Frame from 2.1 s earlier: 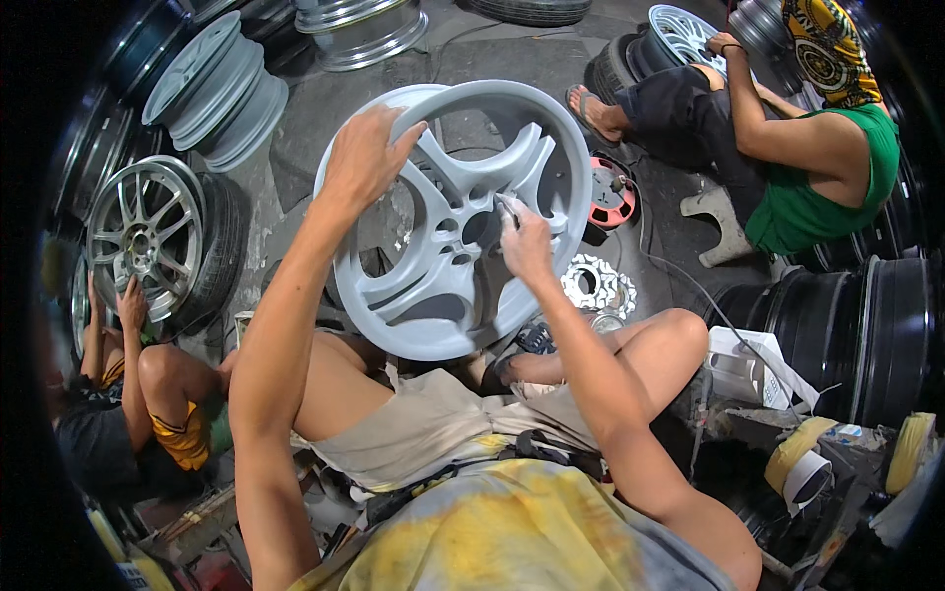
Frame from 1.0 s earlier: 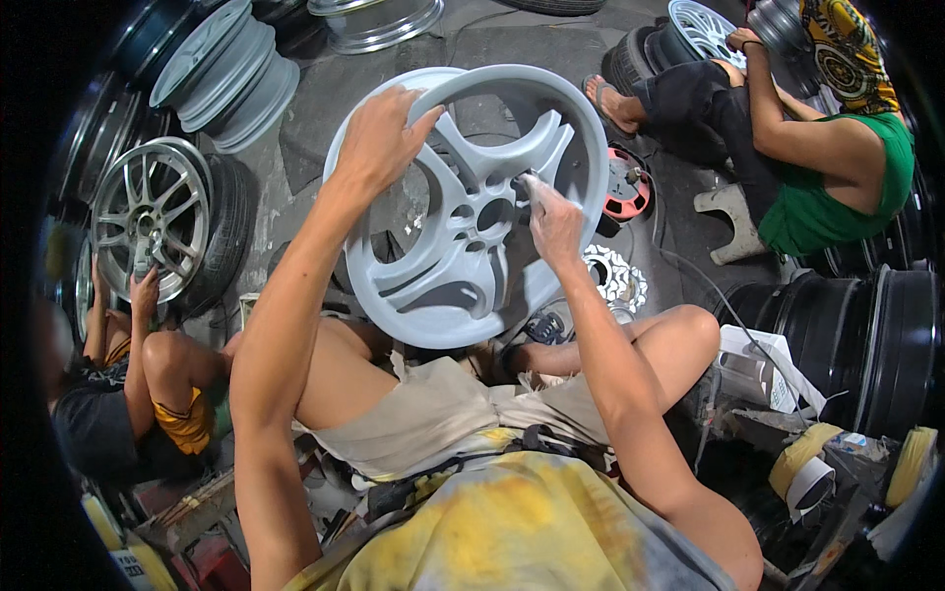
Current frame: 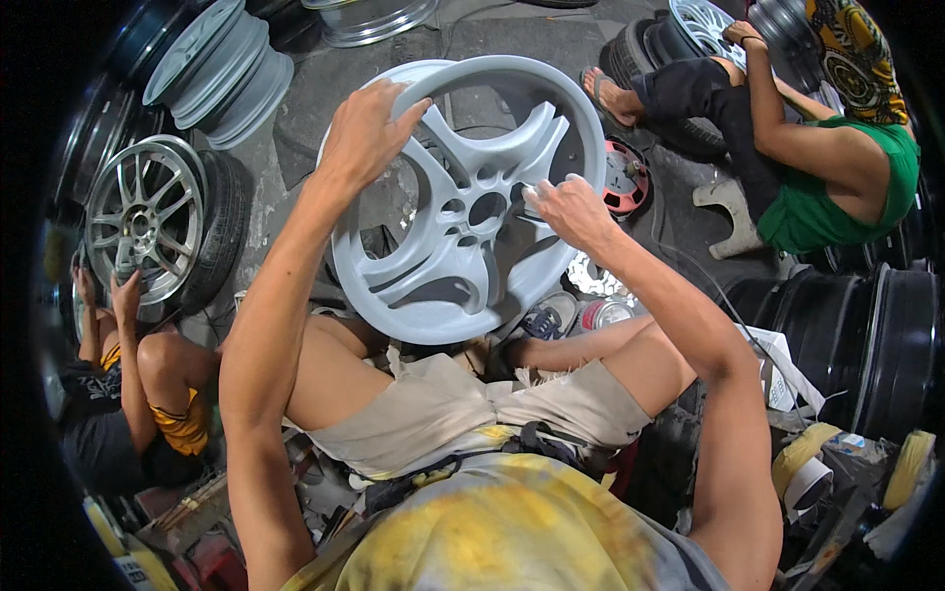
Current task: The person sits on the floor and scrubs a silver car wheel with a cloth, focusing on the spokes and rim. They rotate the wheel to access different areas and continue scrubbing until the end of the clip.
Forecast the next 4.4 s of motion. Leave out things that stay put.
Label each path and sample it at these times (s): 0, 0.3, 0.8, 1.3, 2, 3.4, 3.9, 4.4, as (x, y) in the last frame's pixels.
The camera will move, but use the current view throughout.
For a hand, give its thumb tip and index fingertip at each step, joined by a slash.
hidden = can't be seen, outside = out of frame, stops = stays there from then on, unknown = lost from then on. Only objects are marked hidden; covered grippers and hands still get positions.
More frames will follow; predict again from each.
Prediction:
small grey scrubbing cloth: (530, 197) (521, 197) (538, 198) (523, 202) (544, 202) (511, 239) stops
left hand: (424, 105)/(411, 91) (423, 102)/(409, 89) (427, 102)/(412, 87) (427, 103)/(415, 88) (439, 100)/(421, 85) (440, 87)/(435, 89) stops
right hand: (544, 205)/(540, 198) (515, 190)/(508, 200) (562, 213)/(541, 197) (528, 220)/(521, 192) (565, 207)/(541, 195) (513, 236)/(505, 233) (520, 254)/(506, 228) (530, 248)/(511, 230)

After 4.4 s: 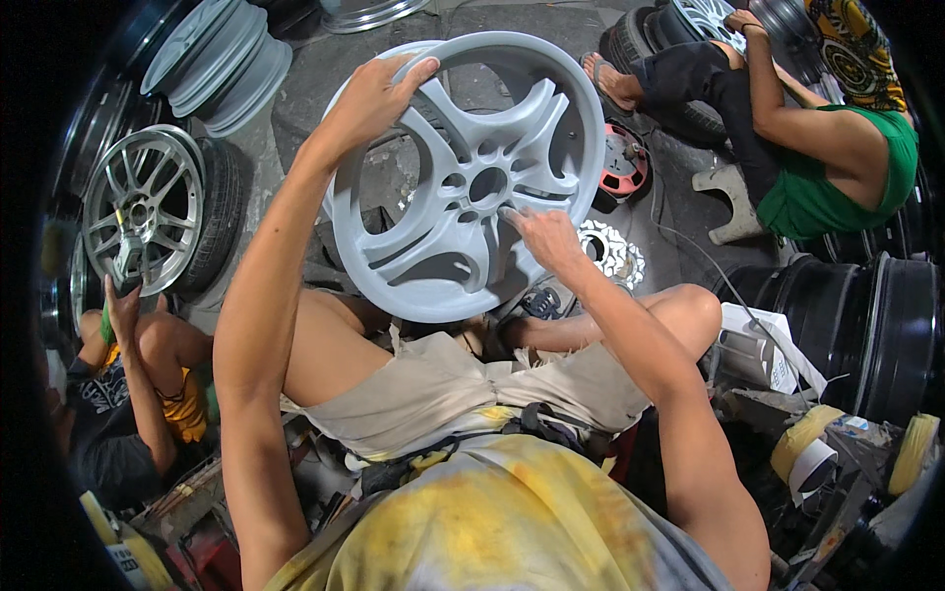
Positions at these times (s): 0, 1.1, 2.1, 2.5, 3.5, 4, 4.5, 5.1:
small grey scrubbing cloth: (509, 216) (534, 231) (505, 228) (480, 227) (478, 246) (482, 227) (481, 217) (500, 273)
right hand: (529, 228)/(510, 211) (553, 239)/(539, 222) (512, 244)/(498, 219) (485, 247)/(474, 215) (482, 261)/(474, 234) (490, 240)/(485, 230) (490, 211)/(474, 212) (512, 282)/(496, 260)

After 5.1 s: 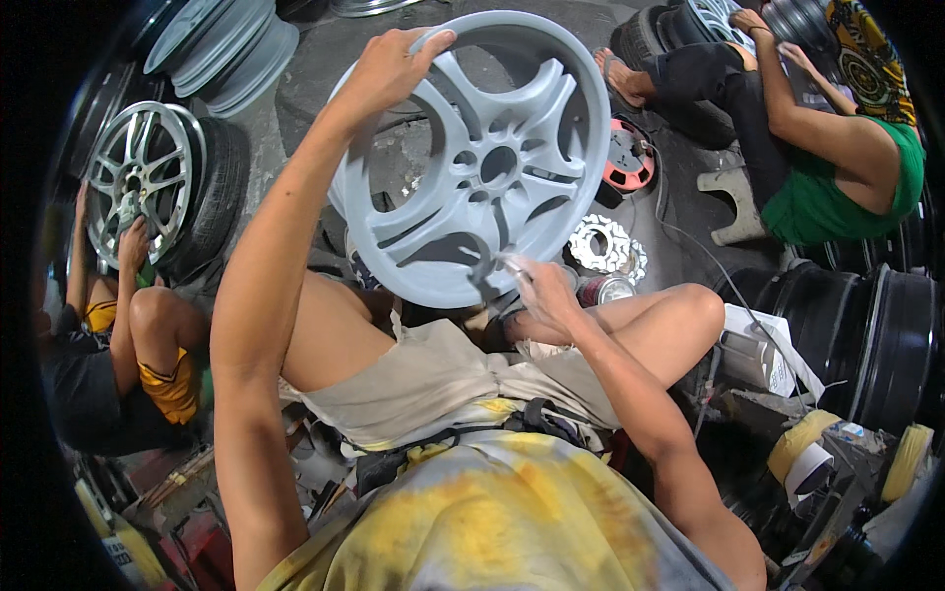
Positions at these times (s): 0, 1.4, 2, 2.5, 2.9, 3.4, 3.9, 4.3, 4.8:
small grey scrubbing cloth: (505, 263) (463, 226) (465, 231) (469, 224) (491, 220) (509, 186) (499, 176) (506, 170) (502, 179)
left hand: (452, 36)/(438, 49) (478, 42)/(462, 43) (483, 42)/(467, 46) (482, 40)/(465, 44) (492, 30)/(473, 46) (487, 31)/(468, 39) (488, 42)/(474, 44) (501, 45)/(484, 51) (499, 45)/(482, 50)
right hand: (516, 273)/(501, 250) (474, 240)/(461, 214) (484, 251)/(463, 219) (474, 238)/(460, 211) (499, 247)/(482, 219) (511, 193)/(506, 186) (516, 191)/(497, 171) (516, 185)/(511, 176) (495, 182)/(495, 173)

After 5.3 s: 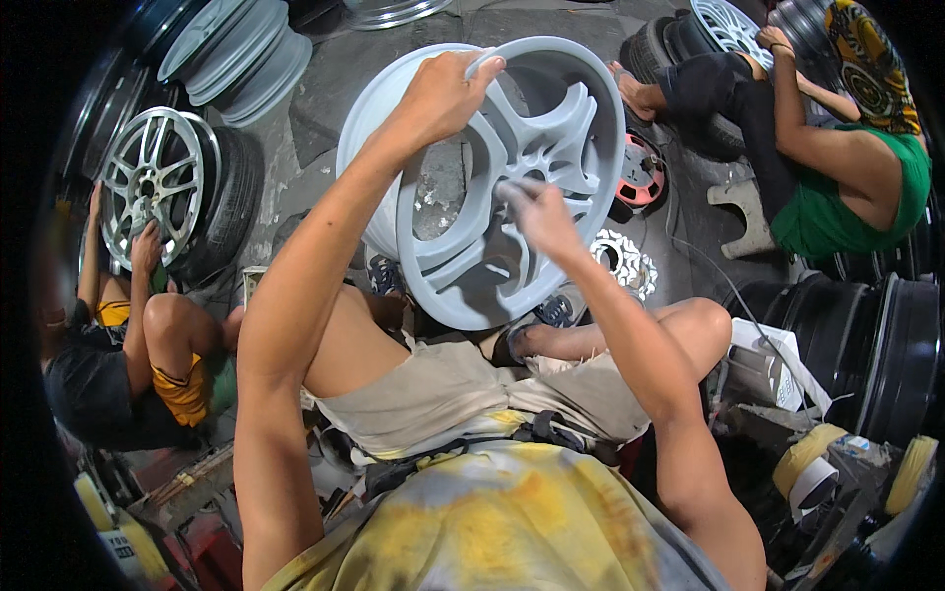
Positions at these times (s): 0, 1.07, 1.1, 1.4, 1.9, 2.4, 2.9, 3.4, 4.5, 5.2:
silver-grey car wheel rim: (502, 176) (495, 179) (497, 179) (495, 179) (496, 180) (494, 175) (500, 175) (500, 175) (501, 171) (504, 156)
small grey scrubbing cloth: (509, 194) (545, 152) (545, 149) (543, 153) (548, 147) (485, 213) (449, 230) (447, 229) (497, 127) (501, 172)
left hand: (500, 62)/(486, 69) (502, 63)/(487, 70) (502, 64)/(487, 71) (500, 65)/(487, 69) (498, 68)/(488, 64) (496, 57)/(483, 61) (506, 59)/(495, 59) (510, 52)/(494, 63) (508, 46)/(498, 56) (461, 83)/(435, 80)
right hand: (502, 194)/(495, 193) (557, 169)/(550, 157) (556, 165)/(547, 154) (532, 154)/(528, 162) (572, 160)/(559, 151) (488, 224)/(480, 208) (450, 263)/(432, 240) (443, 254)/(427, 235) (524, 148)/(512, 134) (507, 187)/(493, 169)

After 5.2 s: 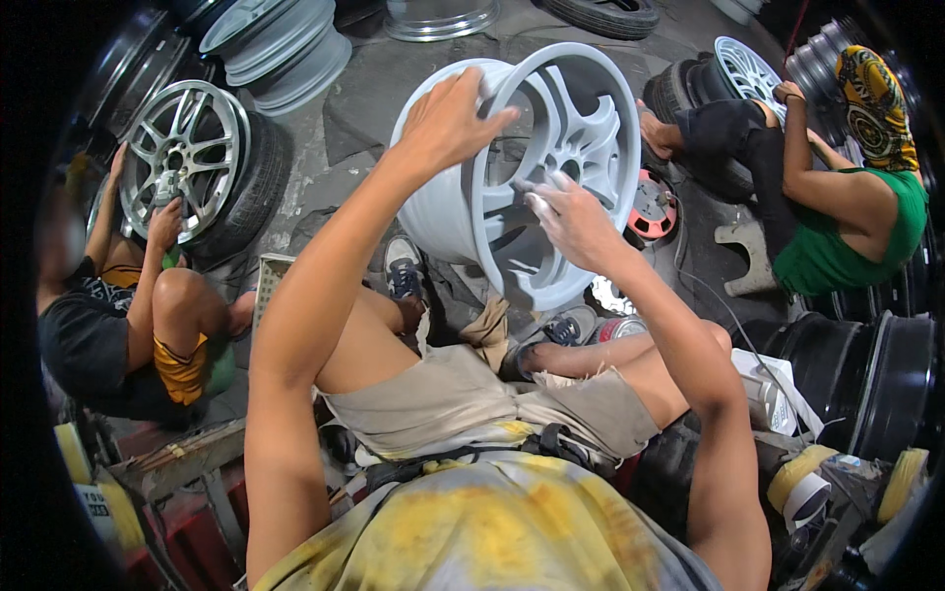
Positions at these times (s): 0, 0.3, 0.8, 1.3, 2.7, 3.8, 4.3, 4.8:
silver-grey car wheel rim: (537, 176) (523, 153) (487, 160) (476, 179) (475, 183) (473, 184) (488, 180) (480, 181)
small grey scrubbing cloth: (532, 191) (660, 182) (661, 200) (654, 214) (620, 199) (615, 209) (618, 213) (624, 220)
left hand: (506, 103)/(480, 97) (444, 137)/(422, 157) (408, 195)/(396, 216) (494, 301)/(458, 269) (473, 170)/(476, 164) (462, 175)/(461, 170) (521, 254)/(507, 225) (500, 265)/(511, 254)
right hand: (536, 205)/(524, 188) (662, 177)/(656, 170) (657, 193)/(653, 195) (653, 206)/(653, 210) (625, 200)/(623, 199) (624, 213)/(618, 209) (619, 211)/(622, 218) (625, 218)/(628, 223)

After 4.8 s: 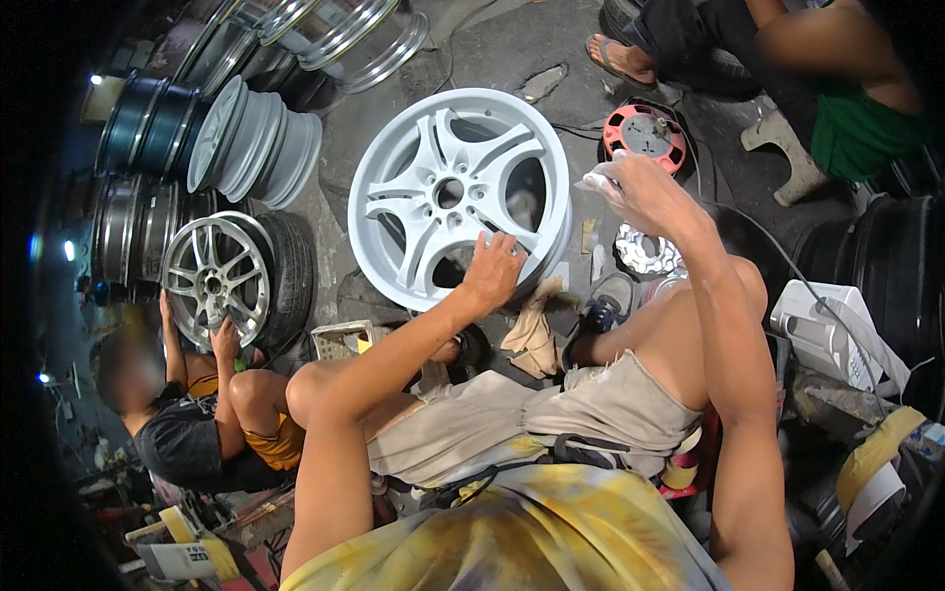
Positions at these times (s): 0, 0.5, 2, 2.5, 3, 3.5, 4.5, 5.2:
silver-grey car wheel rim: (458, 198) (457, 196) (454, 199) (453, 202) (417, 217) (409, 223) (409, 223) (460, 200)
small grey scrubbing cloth: (594, 183) (600, 182) (556, 172) (539, 181) (430, 283) (431, 279) (432, 277) (506, 134)
left hand: (510, 269)/(519, 254) (496, 256)/(504, 244) (433, 300)/(429, 284) (420, 299)/(426, 290) (333, 238)/(342, 237) (321, 243)/(333, 239) (326, 245)/(338, 241) (423, 284)/(425, 287)
right hand: (590, 181)/(604, 183) (600, 185)/(604, 182) (551, 175)/(554, 166) (542, 188)/(536, 177) (431, 286)/(438, 278) (431, 283)/(450, 282) (428, 279)/(448, 279) (498, 135)/(504, 131)

